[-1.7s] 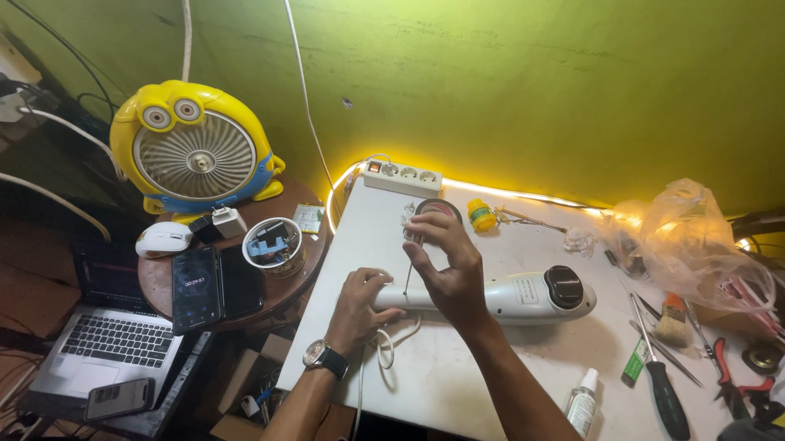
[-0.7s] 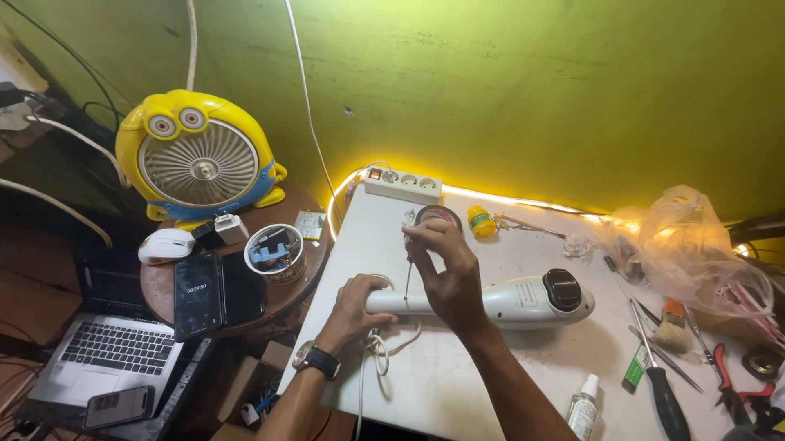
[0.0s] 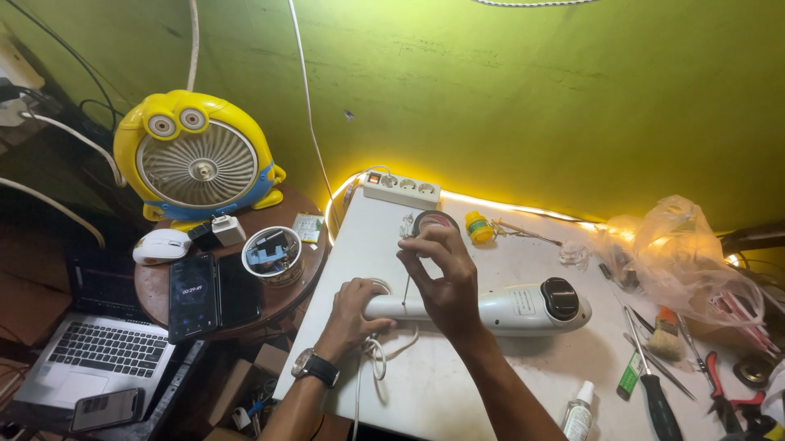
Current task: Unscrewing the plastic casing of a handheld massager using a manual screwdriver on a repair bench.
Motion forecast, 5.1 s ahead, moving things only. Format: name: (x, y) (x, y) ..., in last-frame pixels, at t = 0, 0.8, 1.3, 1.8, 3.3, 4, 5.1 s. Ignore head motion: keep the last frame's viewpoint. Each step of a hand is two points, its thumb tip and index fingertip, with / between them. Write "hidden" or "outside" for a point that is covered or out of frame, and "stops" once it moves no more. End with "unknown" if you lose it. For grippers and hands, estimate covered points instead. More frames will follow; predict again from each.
yellow-handled screwdriver: (410, 265) (414, 268) (419, 264) (418, 266) (377, 260) (373, 269) (380, 264)
left hand: (398, 326)/(386, 294) (400, 322)/(380, 280) (400, 318)/(372, 287) stops
right hand: (404, 254)/(401, 237) (410, 252)/(407, 232) (418, 249)/(414, 223) (420, 250)/(412, 227) (387, 242)/(378, 229) (381, 242)/(361, 244) (381, 237)/(380, 235)

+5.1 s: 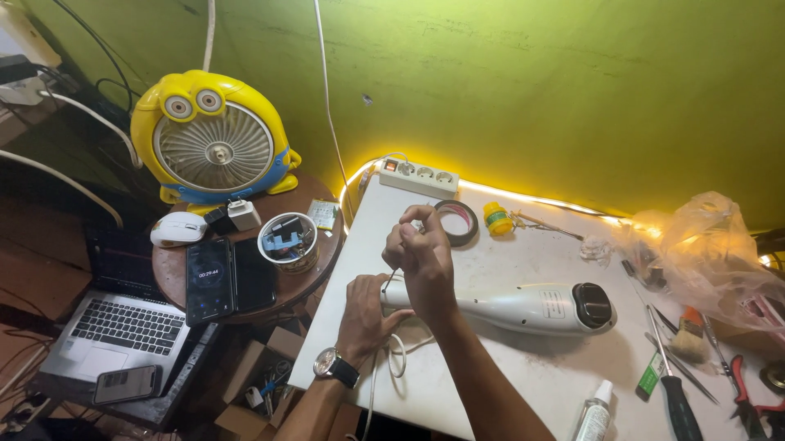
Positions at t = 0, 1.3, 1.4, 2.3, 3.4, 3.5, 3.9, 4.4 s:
yellow-handled screwdriver: (402, 257) (424, 266) (422, 266) (411, 266) (406, 264) (406, 261) (406, 269) (402, 271)
right hand: (404, 229)/(404, 227) (468, 224)/(442, 250) (464, 225)/(438, 248) (409, 243)/(409, 226) (418, 231)/(418, 229) (413, 237)/(421, 240) (412, 255)/(401, 241) (403, 253)/(392, 241)

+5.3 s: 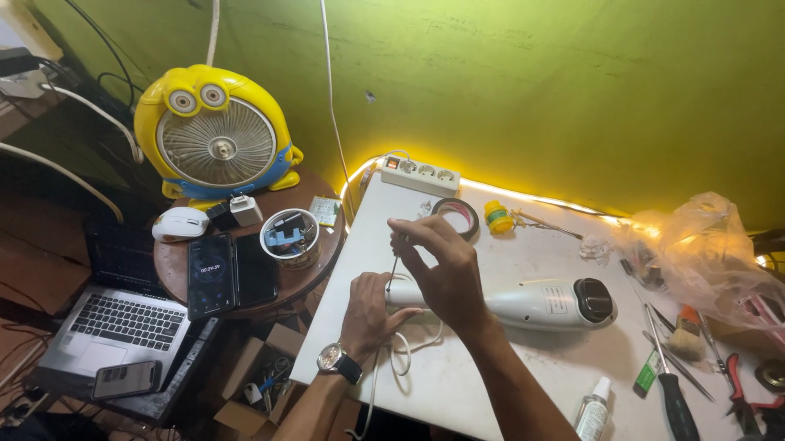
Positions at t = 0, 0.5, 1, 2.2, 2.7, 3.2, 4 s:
right hand: (398, 238)/(390, 221) (403, 241)/(395, 219) (415, 239)/(397, 222) (396, 235)/(401, 220) (411, 235)/(406, 211) (416, 233)/(400, 212) (410, 231)/(399, 209)

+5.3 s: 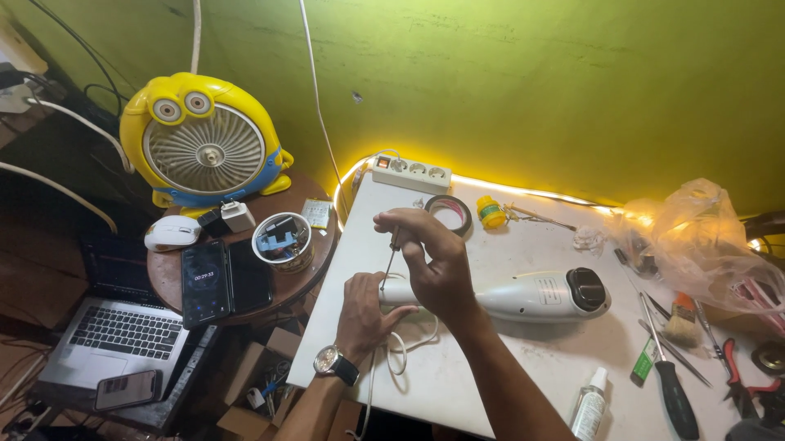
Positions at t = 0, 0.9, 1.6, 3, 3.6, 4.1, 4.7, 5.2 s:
yellow-handled screwdriver: (392, 252) (388, 251) (387, 254) (385, 255) (491, 260) (646, 333) (631, 350) (631, 350)
left hand: (416, 309)/(387, 277) (418, 310)/(386, 277) (417, 309)/(386, 278) (416, 309)/(386, 278) (418, 309)/(388, 279) (420, 308)/(397, 278) (419, 307)/(397, 276) (425, 286)/(401, 255)
right hand: (399, 231)/(379, 215) (403, 242)/(373, 224) (383, 240)/(381, 225) (382, 243)/(381, 224) (536, 240)/(542, 220) (643, 302)/(651, 293) (584, 313)/(592, 293) (465, 303)/(475, 269)

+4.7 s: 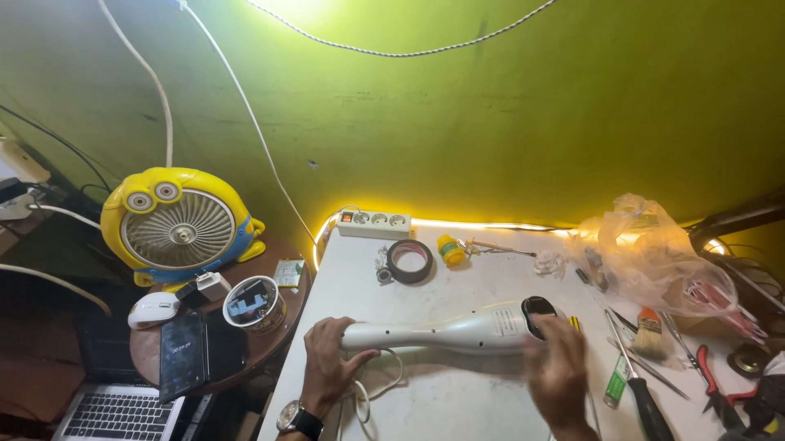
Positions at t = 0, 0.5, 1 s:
left hand: (378, 353)/(355, 325) (378, 332)/(354, 305) (414, 332)/(412, 323)
right hand: (530, 339)/(536, 318) (429, 343)/(433, 308) (427, 348)/(429, 321)

